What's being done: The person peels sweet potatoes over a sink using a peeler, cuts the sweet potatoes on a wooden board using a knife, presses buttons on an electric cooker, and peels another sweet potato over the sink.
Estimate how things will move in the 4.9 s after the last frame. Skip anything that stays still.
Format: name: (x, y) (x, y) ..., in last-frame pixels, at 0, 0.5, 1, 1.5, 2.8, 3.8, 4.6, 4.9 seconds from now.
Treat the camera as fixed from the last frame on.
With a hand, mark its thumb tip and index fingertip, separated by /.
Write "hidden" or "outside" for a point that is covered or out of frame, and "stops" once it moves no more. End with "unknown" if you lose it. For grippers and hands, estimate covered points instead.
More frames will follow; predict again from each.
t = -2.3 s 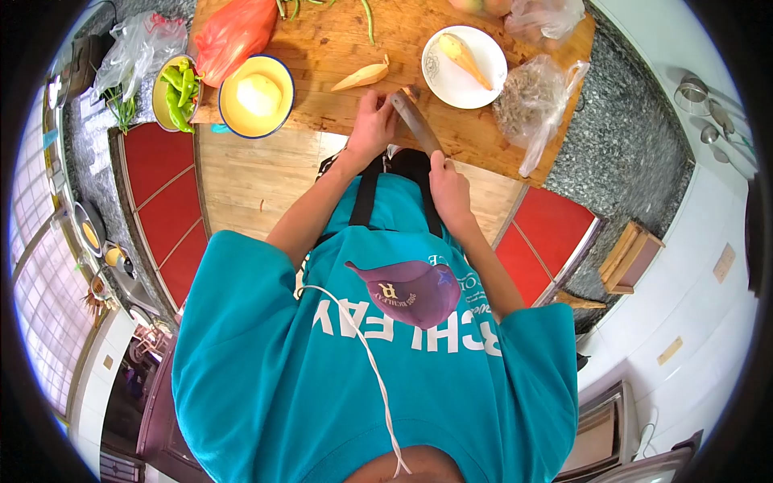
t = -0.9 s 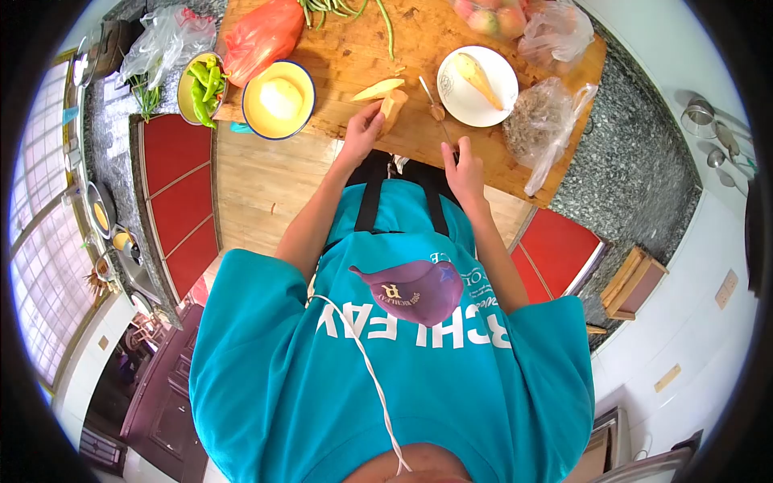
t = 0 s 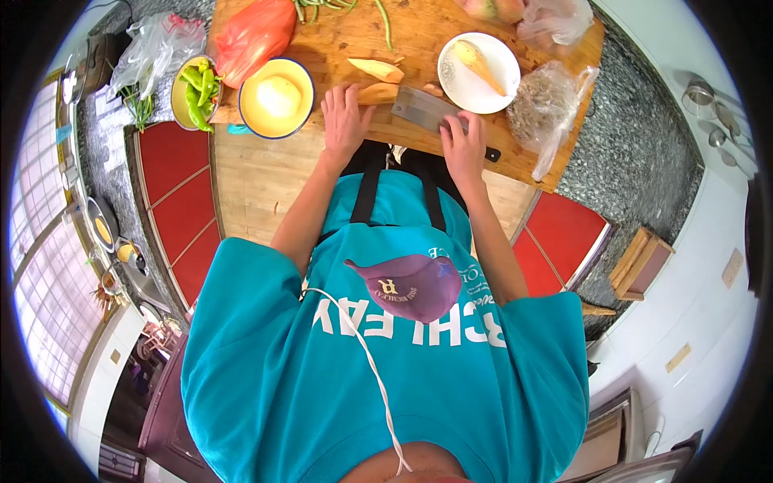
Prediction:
small sweet potato end piece: (432, 89) (404, 74) (340, 127) (314, 153) (176, 325) hidden hidden hidden
left hand: (371, 107)/(362, 85) (358, 110)/(353, 91) (362, 115)/(371, 116) (341, 126)/(345, 112) (186, 294)/(189, 289) (150, 301)/(153, 290) (185, 252)/(191, 248) (217, 240)/(223, 236)
right hand: (443, 130)/(449, 116) (428, 87)/(428, 75) (366, 138)/(366, 121) (342, 140)/(338, 125) (149, 402)/(153, 406) (148, 304)/(151, 305) (198, 256)/(199, 251) (219, 246)/(220, 243)

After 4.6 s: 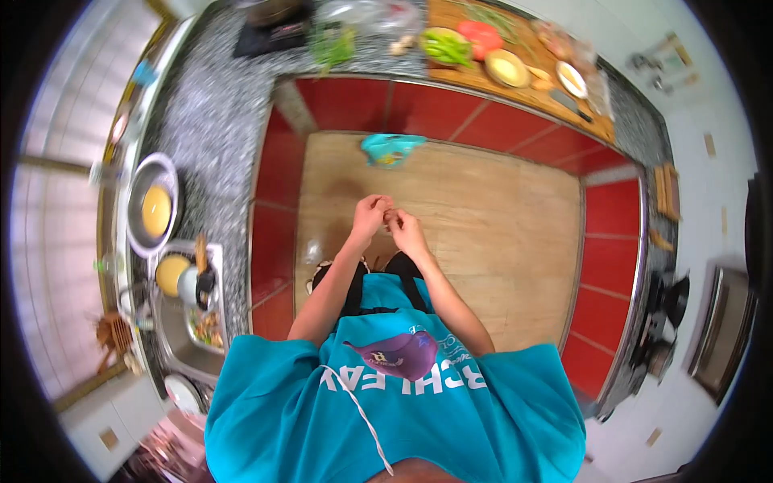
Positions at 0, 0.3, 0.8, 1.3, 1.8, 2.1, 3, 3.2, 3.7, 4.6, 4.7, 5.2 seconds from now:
left hand: (383, 198)/(389, 198) (451, 171)/(450, 174) (468, 108)/(467, 111) (377, 83)/(375, 86) (288, 58)/(284, 51) (281, 47)/(277, 36) (282, 41)/(283, 29) (285, 42)/(285, 29) (286, 41)/(287, 31) (338, 63)/(342, 61) (352, 63)/(353, 64) (441, 109)/(444, 102)
right hand: (392, 215)/(388, 214) (452, 180)/(448, 182) (471, 121)/(467, 120) (398, 88)/(395, 89) (294, 56)/(291, 48) (287, 43)/(283, 32) (293, 39)/(291, 28) (299, 39)/(297, 26) (301, 36)/(298, 27) (347, 50)/(349, 56) (367, 58)/(368, 64) (457, 124)/(451, 122)

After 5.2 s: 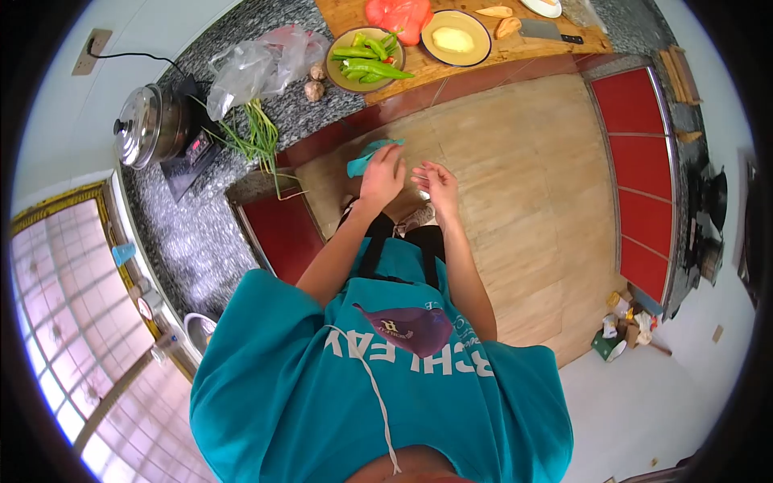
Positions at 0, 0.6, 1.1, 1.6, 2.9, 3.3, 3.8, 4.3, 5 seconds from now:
partly peeled sweet potato: (507, 28) (507, 28) (507, 28) (518, 19) (509, 23) (505, 26) (522, 34) (527, 33) (520, 34)
left hand: (402, 161)/(401, 147) (505, 94)/(504, 88) (514, 36)/(509, 19) (510, 16)/(515, 16) (501, 19)/(508, 19) (509, 22)/(507, 26) (528, 40)/(512, 28) (534, 40)/(520, 31) (526, 37)/(516, 36)
right hand: (428, 166)/(420, 162) (504, 113)/(498, 112) (539, 47)/(538, 47) (532, 17)/(527, 19) (526, 19)/(525, 19) (566, 44)/(563, 32) (564, 46)/(562, 41) (566, 54)/(568, 52) (558, 51)/(560, 50)

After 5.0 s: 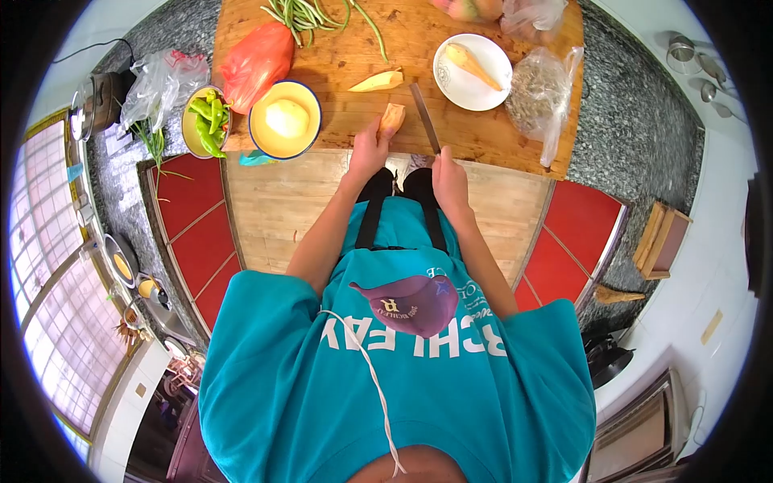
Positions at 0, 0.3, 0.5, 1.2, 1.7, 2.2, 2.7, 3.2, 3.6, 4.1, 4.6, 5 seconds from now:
cleaver with black handle: (425, 118) (419, 123) (419, 126) (417, 112) (365, 162) hidden hidden hidden hidden hidden hidden hidden
partly peeled sweet potato: (391, 121) (394, 120) (395, 121) (363, 134) (279, 215) (215, 289) (189, 312) (177, 324) (168, 318) (162, 313) stops
left hand: (393, 129)/(387, 121) (394, 127)/(387, 124) (396, 128)/(388, 123) (345, 135)/(375, 131) (265, 218)/(284, 220) (213, 291)/(218, 284) (189, 320)/(188, 310) (178, 331)/(174, 323) (168, 323)/(166, 316) (161, 317)/(160, 310) stops
right hand: (435, 160)/(441, 158) (433, 164)/(439, 161) (433, 165)/(438, 160) (433, 144)/(437, 130) (275, 210)/(271, 201) (212, 288)/(214, 284) (185, 312)/(189, 310) (175, 323)/(176, 322) (162, 316)/(163, 313) (145, 299)/(143, 295) (162, 312)/(165, 309) (160, 316)/(160, 312)

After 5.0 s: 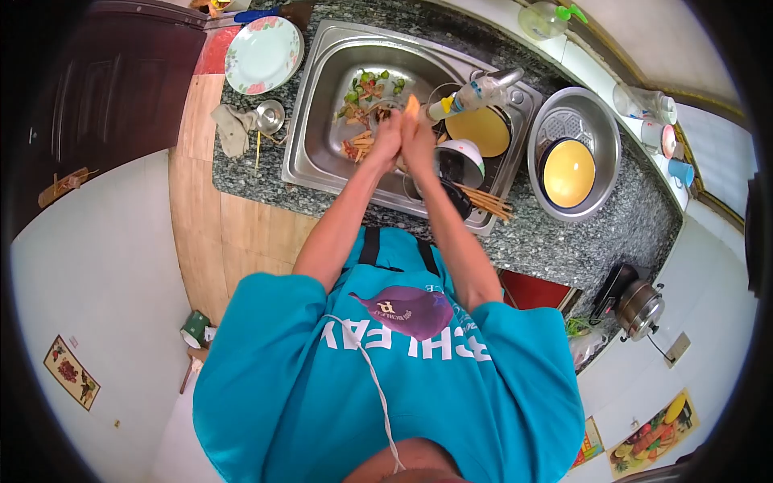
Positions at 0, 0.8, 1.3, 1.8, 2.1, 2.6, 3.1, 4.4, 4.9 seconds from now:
partly peeled sweet potato: (411, 116) (407, 138) (398, 144) (389, 151) (390, 156) (395, 165) (389, 171) (377, 174) (374, 174)
black peeler: (454, 198) (454, 198) (441, 191) (425, 173) (404, 165) (413, 163) (400, 171) (386, 173) (417, 154)
left hand: (397, 111)/(416, 123) (401, 118)/(414, 130) (387, 131)/(407, 142) (380, 142)/(397, 157) (388, 147)/(398, 162) (386, 149)/(406, 165) (384, 168)/(394, 178) (369, 166)/(381, 180) (365, 165)/(383, 175)
right hand: (407, 117)/(413, 116) (424, 137)/(422, 135) (444, 206)/(462, 191) (420, 196)/(441, 176) (401, 186)/(420, 163) (410, 183)/(430, 163) (400, 192)/(416, 168) (384, 196)/(400, 175) (408, 172)/(431, 154)

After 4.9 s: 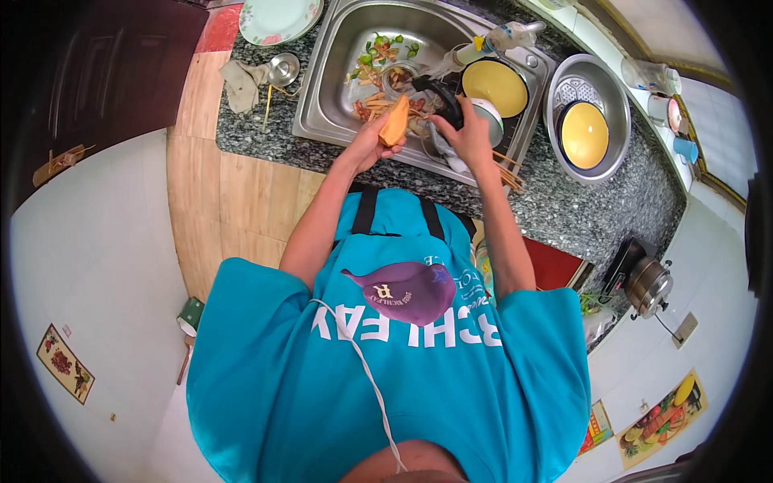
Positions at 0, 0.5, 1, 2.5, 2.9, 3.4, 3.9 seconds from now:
black peeler: (442, 99) (438, 100) (416, 114) (410, 124) (410, 128) (412, 129) (443, 107)
left hand: (386, 112)/(403, 123) (390, 110)/(401, 121) (388, 113)/(400, 125) (395, 117)/(410, 131) (398, 119)/(410, 131) (397, 121)/(409, 138) (384, 108)/(403, 124)
right hand: (433, 116)/(455, 101) (429, 119)/(450, 108) (412, 135)/(432, 118) (406, 146)/(424, 124) (407, 152)/(424, 129) (411, 152)/(427, 130) (435, 126)/(456, 116)

